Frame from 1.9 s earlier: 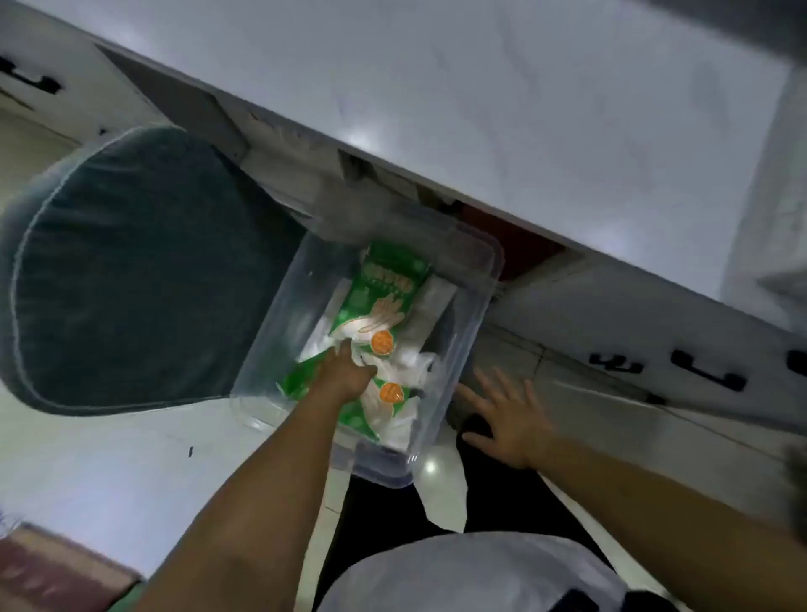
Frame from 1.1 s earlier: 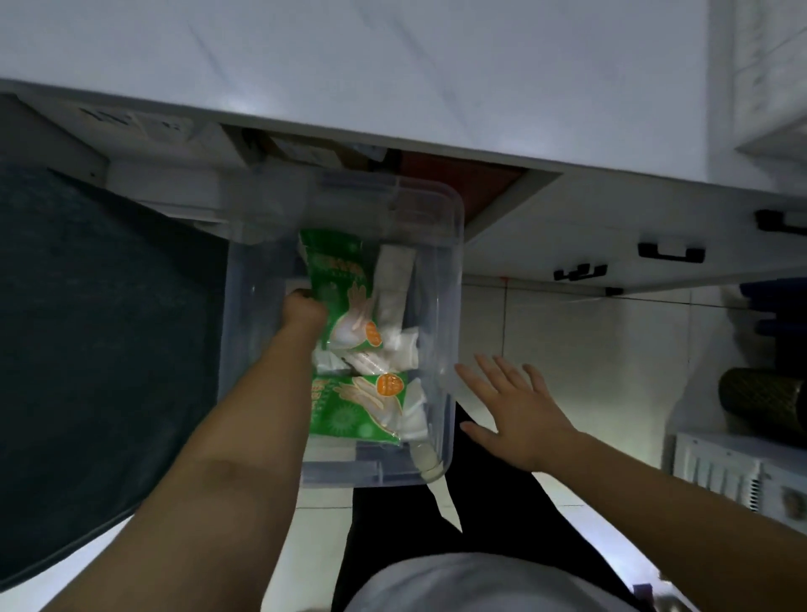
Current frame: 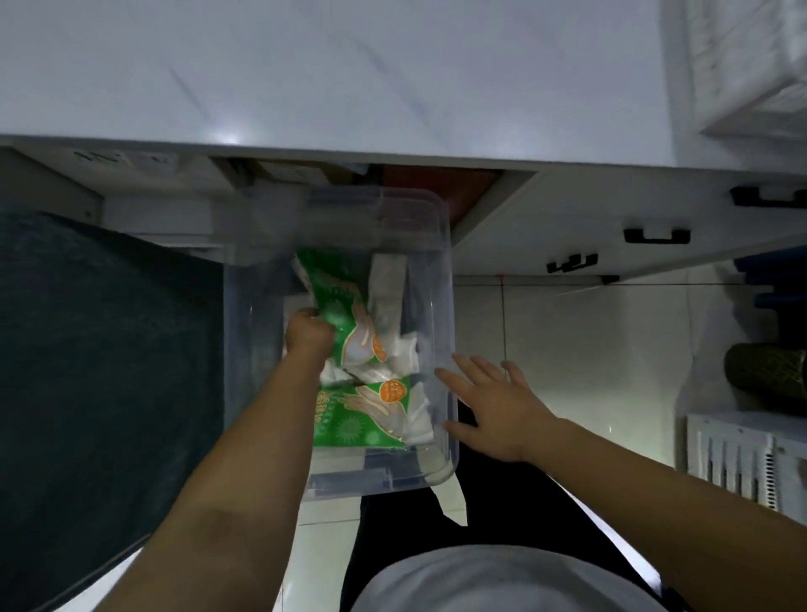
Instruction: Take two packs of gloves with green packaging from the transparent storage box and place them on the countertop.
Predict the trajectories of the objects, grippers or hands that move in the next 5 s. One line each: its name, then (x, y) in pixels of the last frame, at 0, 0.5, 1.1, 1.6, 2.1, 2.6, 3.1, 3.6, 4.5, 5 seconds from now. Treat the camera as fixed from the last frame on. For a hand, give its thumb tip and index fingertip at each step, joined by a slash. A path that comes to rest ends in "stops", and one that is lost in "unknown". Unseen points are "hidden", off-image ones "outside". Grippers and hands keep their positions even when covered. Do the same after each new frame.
green pack of disposable gloves: (338, 307) (373, 308) (444, 93) outside (441, 11) (441, 11) (441, 11) (441, 11) (441, 11) hidden
green pack of disposable gloves: (359, 414) (359, 414) (359, 414) (359, 414) (359, 414) (359, 414) (332, 409) (349, 404) (454, 300) (473, 1)
left hand: (330, 328)/(323, 315) (333, 376)/(319, 331) (427, 149)/(414, 97) (475, 24)/outside (287, 285)/(207, 294) (395, 427)/(354, 446) (367, 408)/(322, 431) (348, 421)/(314, 428) (491, 425)/(398, 365) (514, 39)/outside
right hand: (442, 420)/(436, 363) (500, 275)/(464, 285) outside (496, 31)/outside (422, 228)/(340, 152) (484, 381)/(432, 363) (481, 389)/(434, 363) (477, 389)/(435, 363) (595, 286)/(532, 250) (576, 11)/outside

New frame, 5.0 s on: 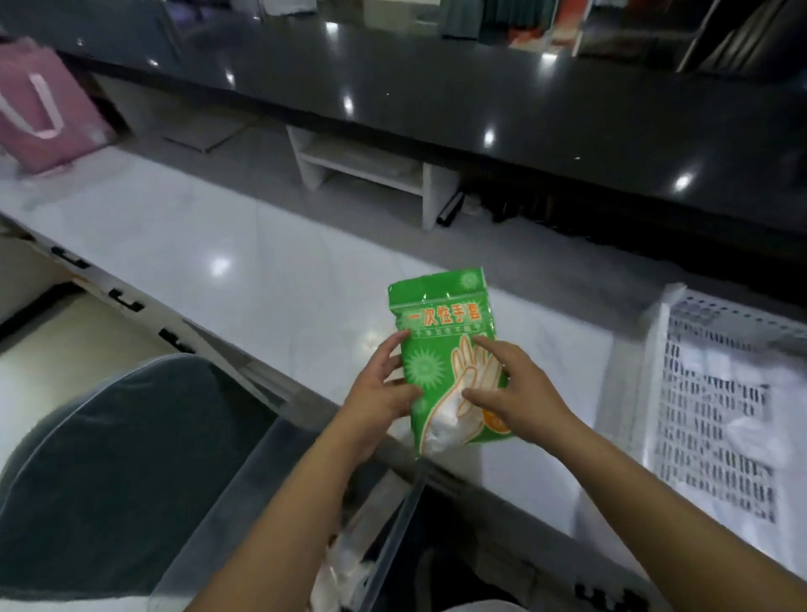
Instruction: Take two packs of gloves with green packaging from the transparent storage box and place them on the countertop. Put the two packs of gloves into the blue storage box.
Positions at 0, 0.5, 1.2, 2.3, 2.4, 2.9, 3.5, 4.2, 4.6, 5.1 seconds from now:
green pack of disposable gloves: (448, 360) (455, 333) (462, 342) (448, 353) (447, 360) (510, 511) outside outside outside outside
left hand: (414, 400)/(410, 338) (423, 356)/(424, 321) (472, 392)/(472, 381) (398, 339)/(407, 322) (390, 354)/(399, 333) (400, 517)/(432, 476) outside outside outside outside
right hand: (460, 399)/(470, 340) (459, 344)/(475, 298) (483, 354)/(465, 299) (521, 357)/(524, 348) (528, 356)/(530, 347) (654, 587)/(625, 520) outside outside outside outside

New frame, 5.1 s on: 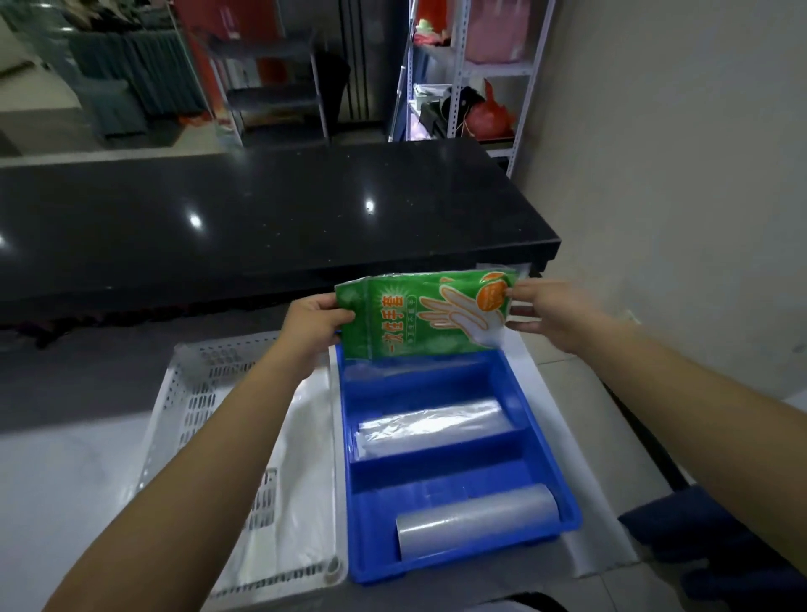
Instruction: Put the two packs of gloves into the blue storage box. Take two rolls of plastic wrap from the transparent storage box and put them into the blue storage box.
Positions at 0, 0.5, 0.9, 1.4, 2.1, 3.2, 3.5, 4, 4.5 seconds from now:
green pack of disposable gloves: (425, 313) (407, 334) (408, 328) (408, 329) (396, 334) stops
left hand: (350, 319)/(360, 305) (342, 337)/(350, 332) (340, 331)/(330, 311) (423, 359)/(403, 315) (441, 545)/(396, 464) outside outside outside outside
right hand: (502, 292)/(497, 291) (477, 313)/(472, 311) (482, 320)/(485, 305) (440, 355)/(435, 314) (485, 519)/(483, 453) outside outside outside outside

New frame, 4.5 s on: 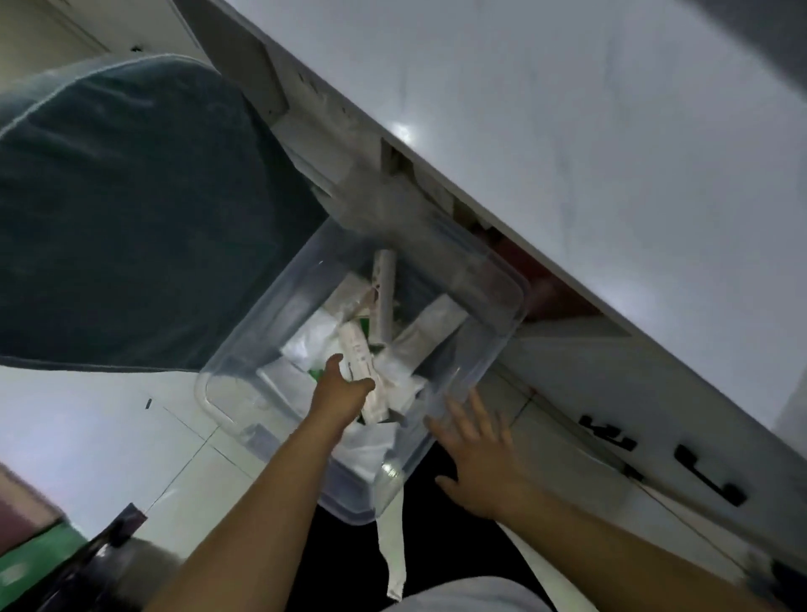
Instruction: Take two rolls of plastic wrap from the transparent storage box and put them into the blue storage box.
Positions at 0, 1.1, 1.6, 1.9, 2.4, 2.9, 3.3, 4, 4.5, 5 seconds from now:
white labelled roll of plastic wrap: (363, 370) (298, 360) (306, 348) (306, 350) (276, 332) (484, 471) outside outside outside outside
white labelled roll of plastic wrap: (382, 297) (382, 297) (381, 297) (379, 298) (385, 324) (573, 563) outside outside outside outside
left hand: (371, 382)/(343, 355) (316, 371)/(297, 338) (322, 363)/(295, 331) (321, 366)/(298, 334) (287, 356)/(271, 304) (475, 510)/(498, 407) outside outside outside outside
right hand: (434, 476)/(425, 413) (392, 404)/(411, 357) (364, 298)/(395, 269) (371, 297)/(393, 269) (374, 348)/(415, 273) (533, 589)/(654, 514) outside outside outside outside

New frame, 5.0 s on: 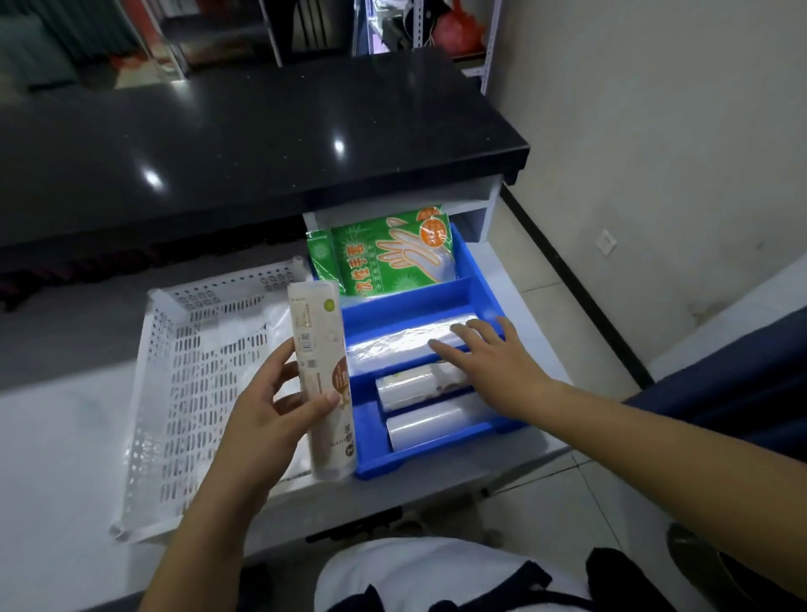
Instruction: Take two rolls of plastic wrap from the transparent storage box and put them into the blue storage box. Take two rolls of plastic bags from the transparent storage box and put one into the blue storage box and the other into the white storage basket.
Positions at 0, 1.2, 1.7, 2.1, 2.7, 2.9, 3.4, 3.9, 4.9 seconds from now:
white labelled roll of plastic wrap: (323, 380) (477, 376) (457, 385) (469, 386) (469, 386) (469, 386) (469, 386) hidden hidden
white labelled roll of plastic wrap: (429, 382) (479, 364) (479, 364) (479, 364) (479, 364) (479, 364) hidden hidden hidden
left hand: (331, 393)/(306, 334) (468, 368)/(469, 323) (414, 350)/(386, 352) (396, 350)/(394, 351) (383, 485)/(329, 418) (385, 481)/(336, 417) outside outside outside
right hand: (479, 371)/(433, 334) (525, 444)/(531, 397) (478, 414)/(486, 352) (476, 428)/(477, 362) (445, 448)/(435, 391) (446, 453)/(436, 392) outside/(227, 601) outside outside

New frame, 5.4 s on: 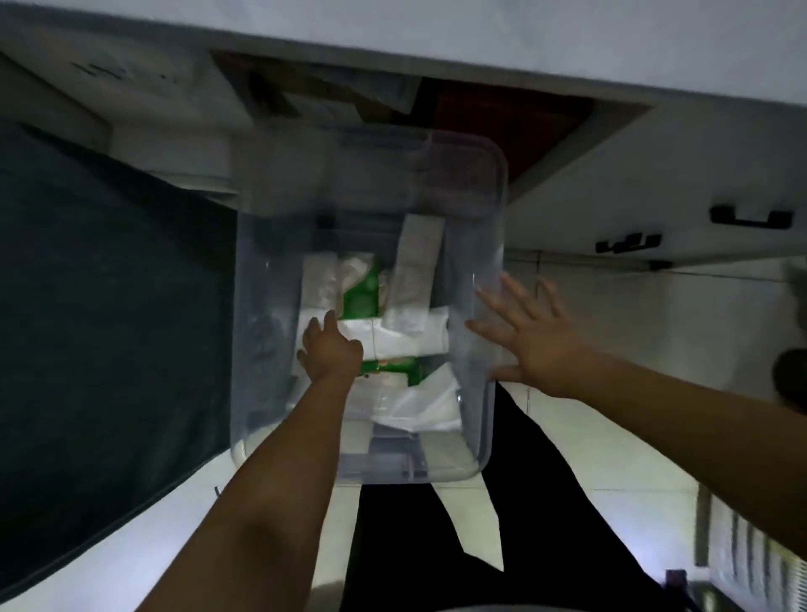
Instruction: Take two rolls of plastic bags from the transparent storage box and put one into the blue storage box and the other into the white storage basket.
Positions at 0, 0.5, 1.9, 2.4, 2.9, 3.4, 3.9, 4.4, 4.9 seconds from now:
banded roll of clear plastic bags: (318, 293) (323, 297) (549, 424) (551, 434) (591, 425) (706, 415) outside outside outside
banded roll of clear plastic bags: (414, 273) (414, 273) (414, 273) (411, 272) (408, 271) (484, 293) (716, 357) hidden hidden
left hand: (354, 347)/(330, 316) (330, 336)/(322, 305) (484, 354)/(491, 332) unknown
right hand: (485, 376)/(469, 318) (482, 372)/(464, 313) (563, 427)/(559, 399) (556, 433)/(556, 411) (604, 429)/(597, 403) outside/(733, 355) unknown

